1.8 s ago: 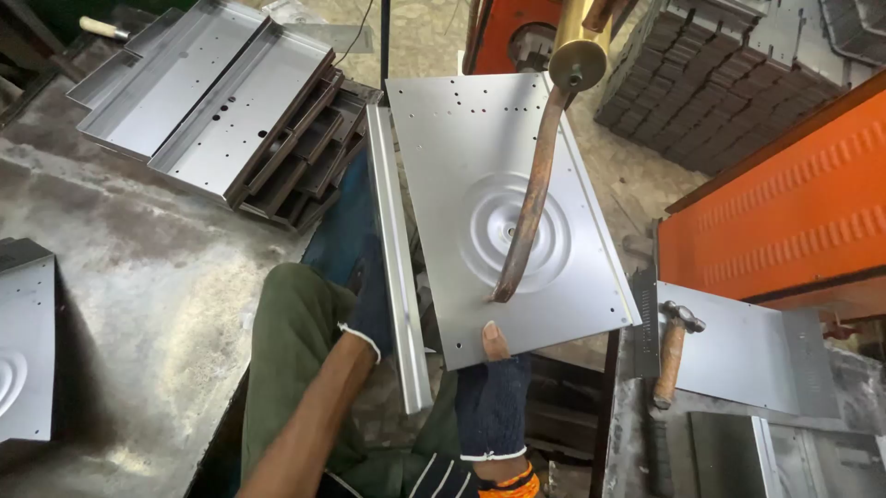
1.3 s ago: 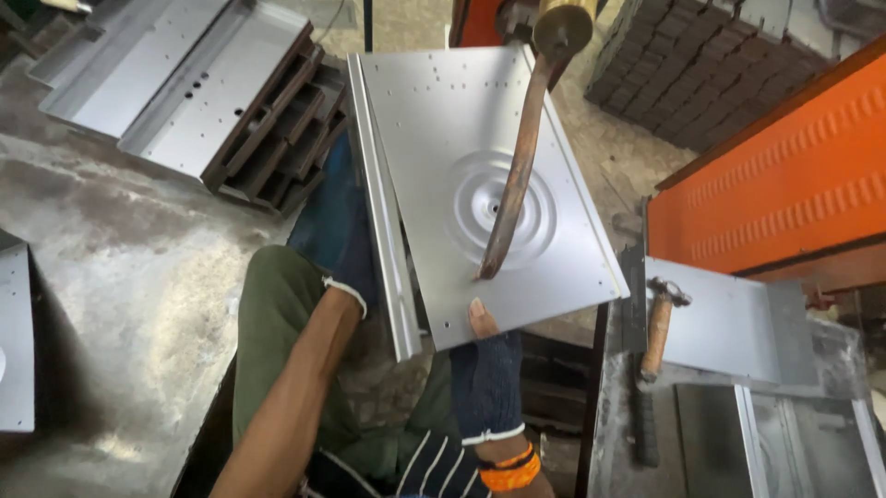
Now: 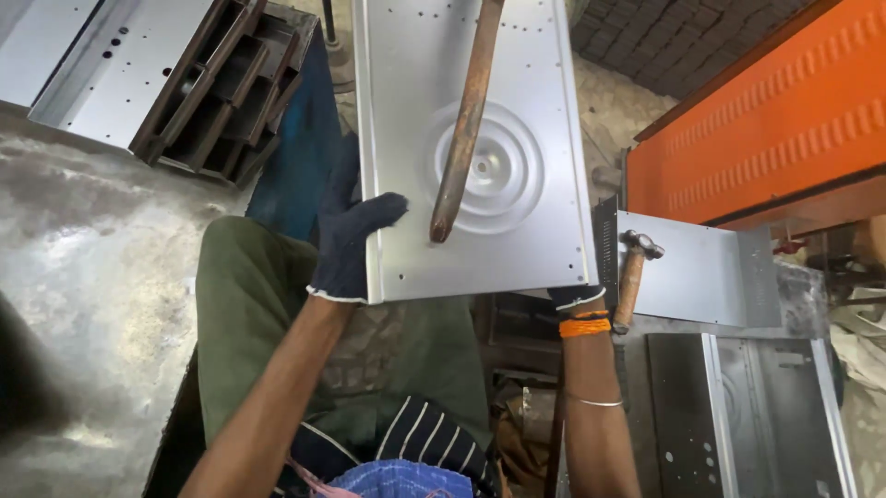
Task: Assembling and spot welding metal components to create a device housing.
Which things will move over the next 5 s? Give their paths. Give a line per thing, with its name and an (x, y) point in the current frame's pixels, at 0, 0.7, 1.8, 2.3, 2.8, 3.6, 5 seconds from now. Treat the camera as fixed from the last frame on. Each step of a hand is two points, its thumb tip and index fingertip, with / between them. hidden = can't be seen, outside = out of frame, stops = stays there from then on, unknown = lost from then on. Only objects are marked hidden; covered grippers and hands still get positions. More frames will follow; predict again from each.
steel housing with embossed rings: (478, 145) (523, 130) (460, 174) (568, 181) (578, 172) (597, 176) (432, 143)
flanged steel side panel: (367, 145) (413, 136) (407, 264) (529, 281) (538, 280) (569, 280) (419, 250)
left hand: (396, 201)/(381, 137) (434, 170)/(409, 110) (295, 210)/(273, 189) (417, 170)/(411, 138) (415, 183)/(406, 147) (485, 277)/(428, 170) (316, 242)/(256, 157)
right hand: (555, 265)/(537, 254) (561, 239)/(539, 222) (583, 250)/(590, 221) (685, 257)/(670, 246) (694, 244)/(675, 219) (694, 221)/(676, 203) (580, 182)/(551, 170)

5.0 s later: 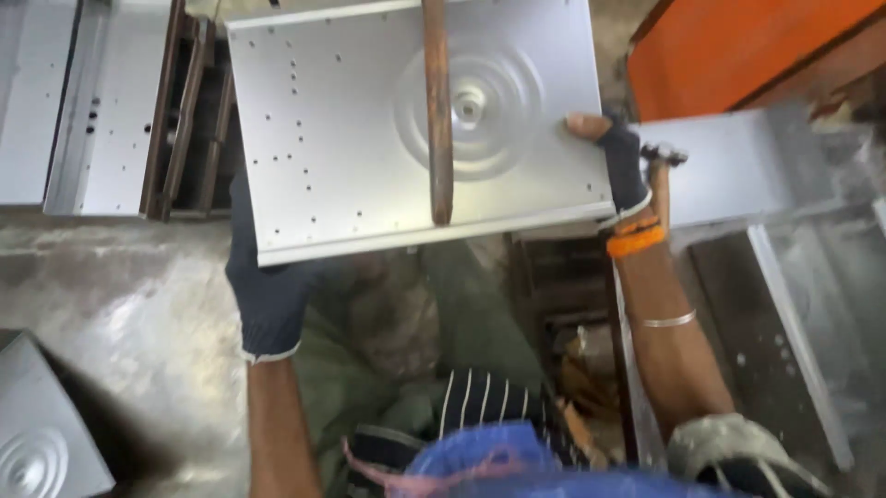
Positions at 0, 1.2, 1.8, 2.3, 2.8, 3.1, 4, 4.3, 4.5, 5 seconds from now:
steel housing with embossed rings: (422, 125) (415, 147) (548, 174) (561, 187) (560, 189) (560, 187) (565, 191) (555, 156) (558, 160) (564, 179)
flanged steel side panel: (436, 235) (425, 266) (444, 213) (457, 215) (461, 217) (463, 218) (463, 218) (452, 174) (458, 180) (465, 201)
left hand: (334, 252)/(255, 183) (205, 267)/(254, 256) (444, 158)/(434, 153) (455, 132)/(461, 142) (458, 139)/(461, 147) (458, 138)/(462, 146) (462, 135)/(458, 147) (448, 91)/(448, 110) (454, 101)/(452, 119) (458, 128)/(456, 138)
right hand: (582, 126)/(548, 122) (581, 151)/(562, 115) (661, 157)/(708, 116) (509, 151)/(545, 174) (512, 155)/(549, 176) (511, 148)/(546, 171) (517, 161)/(547, 174) (513, 138)/(533, 142) (512, 133)/(535, 145) (515, 136)/(545, 159)

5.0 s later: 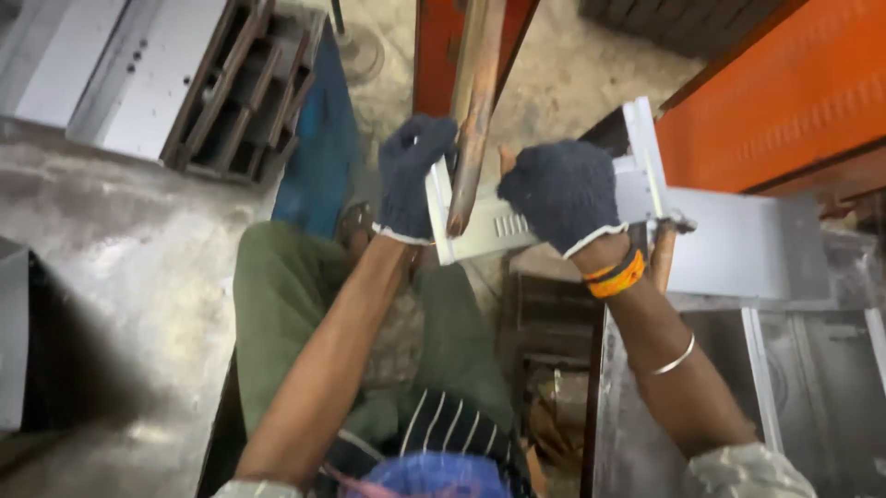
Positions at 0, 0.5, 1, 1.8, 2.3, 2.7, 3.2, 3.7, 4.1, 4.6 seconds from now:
steel housing with embossed rings: (543, 205) (534, 278) (430, 296) (366, 180) (375, 179) (377, 177) (378, 154) (370, 161) (363, 189) (694, 380)
flanged steel side panel: (439, 205) (448, 269) (488, 311) (474, 225) (478, 225) (478, 225) (481, 197) (466, 212) (476, 224) outside
left hand: (447, 129)/(443, 138) (336, 206)/(347, 183) (356, 224)/(329, 281) (413, 116)/(377, 134) (420, 112)/(383, 128) (428, 116)/(395, 129) (421, 86)/(389, 108) (420, 88)/(390, 95) (404, 129)/(372, 151) (653, 403)/(633, 373)
right hand: (501, 150)/(529, 179) (550, 211)/(548, 263) (589, 258)/(579, 237) (506, 142)/(507, 178) (517, 140)/(505, 173) (518, 146)/(508, 176) (515, 111)/(494, 147) (512, 133)/(493, 162) (545, 143)/(499, 153) unknown

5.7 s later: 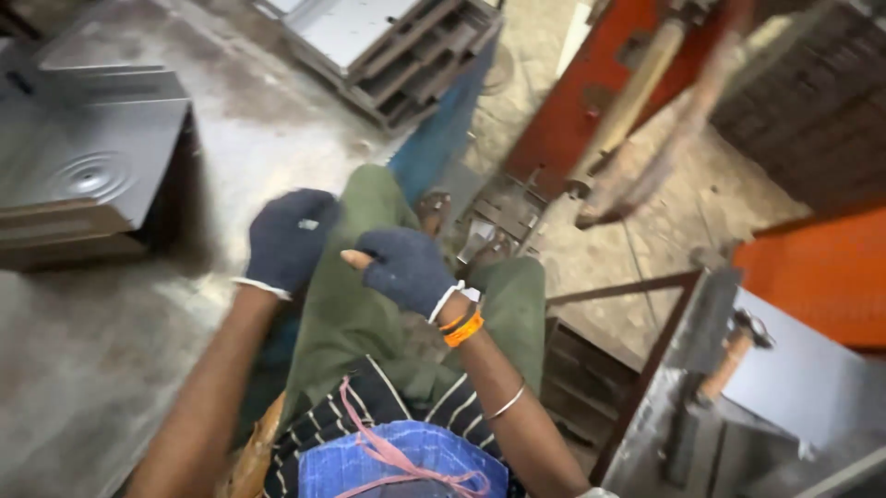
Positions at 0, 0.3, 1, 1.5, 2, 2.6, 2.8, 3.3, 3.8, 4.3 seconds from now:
steel housing with embossed rings: (86, 166) (86, 166) (38, 182) (112, 169) (126, 155) (146, 149) (177, 156) (57, 118) (62, 88) (722, 353)
nested stack of steel housings: (83, 249) (83, 249) (66, 260) (150, 239) (160, 201) (178, 190) (188, 195) (239, 210) (217, 197) (199, 186)
left hand: (333, 213)/(328, 204) (72, 214)/(25, 207) outside outside/(27, 274) (128, 266)/(145, 252) (212, 216)/(161, 204) (280, 208)/(240, 161) (163, 123)/(55, 98) (117, 115)/(7, 67) (553, 354)/(544, 322)
right hand: (355, 263)/(369, 260) (296, 276)/(319, 280) (295, 283)/(314, 286) (228, 260)/(243, 252) (103, 257)/(128, 224) (227, 208)/(225, 164) (318, 199)/(322, 181) (301, 213)/(288, 215) (362, 157)/(304, 138) (533, 171)/(482, 143)

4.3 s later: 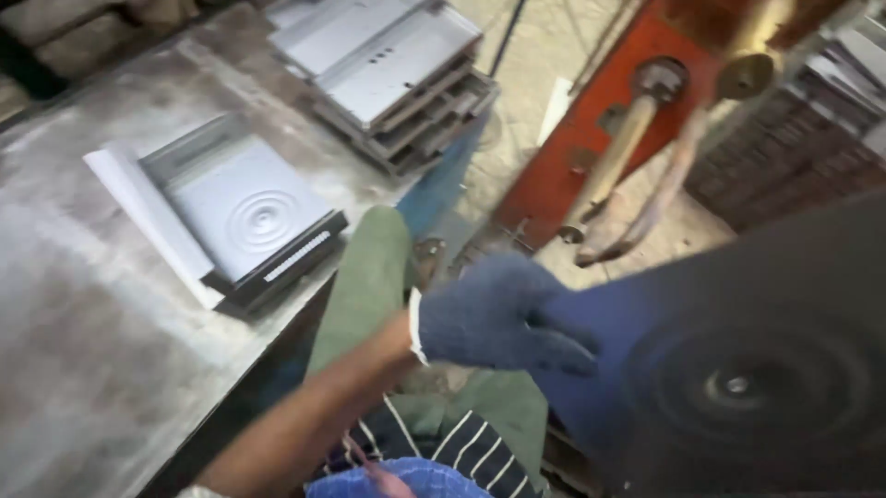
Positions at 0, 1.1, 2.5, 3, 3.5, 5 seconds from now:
steel housing with embossed rings: (727, 373) (642, 238) (624, 231) (616, 237) (608, 242) (646, 235)
flanged steel side panel: (399, 62) (399, 62) (411, 252) (392, 232) (474, 260) (547, 214)
left hand: (588, 368)/(577, 345) (503, 187)/(503, 186) (408, 234)/(425, 247) (427, 240)/(443, 254) (470, 226)/(486, 247) (573, 232)/(562, 182)
right hand: (558, 223)/(513, 196) (568, 331)/(586, 315) (571, 323)/(585, 312) (571, 325)/(585, 311) (572, 332)/(586, 318) (598, 309)/(612, 294)

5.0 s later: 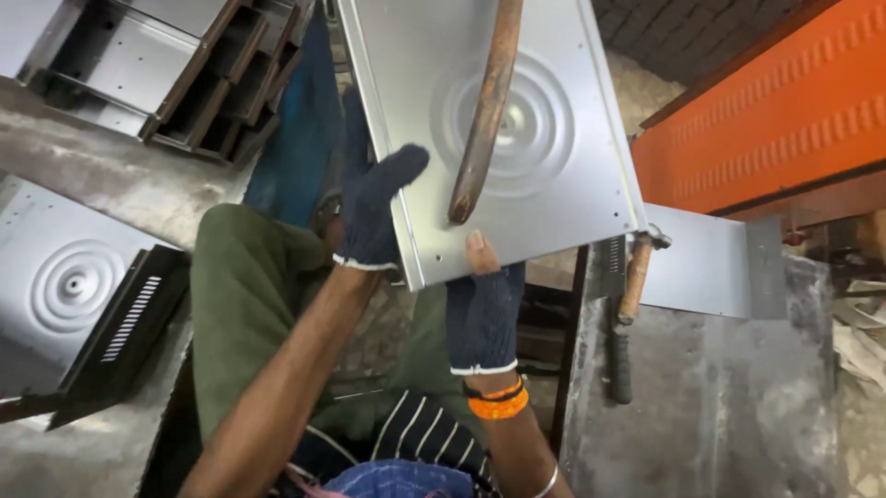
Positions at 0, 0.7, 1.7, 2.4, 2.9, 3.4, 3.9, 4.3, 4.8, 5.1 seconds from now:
steel housing with embossed rings: (496, 125) (524, 107) (563, 172) (582, 172) (609, 163) (579, 150) (535, 126) (502, 122) (426, 113) (403, 103)
flanged steel side panel: (379, 145) (413, 127) (513, 271) (552, 277) (578, 270) (546, 259) (523, 241) (490, 233) (418, 224) (391, 216)
left hand: (412, 156)/(376, 97) (435, 133)/(387, 71) (404, 149)/(398, 109) (421, 180)/(411, 139) (493, 262)/(434, 141) (459, 244)/(405, 127) (417, 229)/(358, 130) (359, 218)/(314, 127) (312, 211)/(254, 112) (282, 195)/(223, 96)
right hand: (473, 240)/(487, 211) (491, 215)/(526, 174) (676, 267)/(663, 242) (702, 247)/(686, 216) (727, 236)/(710, 201) (692, 227)/(673, 217) (686, 186)/(654, 170) (652, 191)/(622, 163) (559, 172)/(542, 157) (542, 172)/(527, 139)

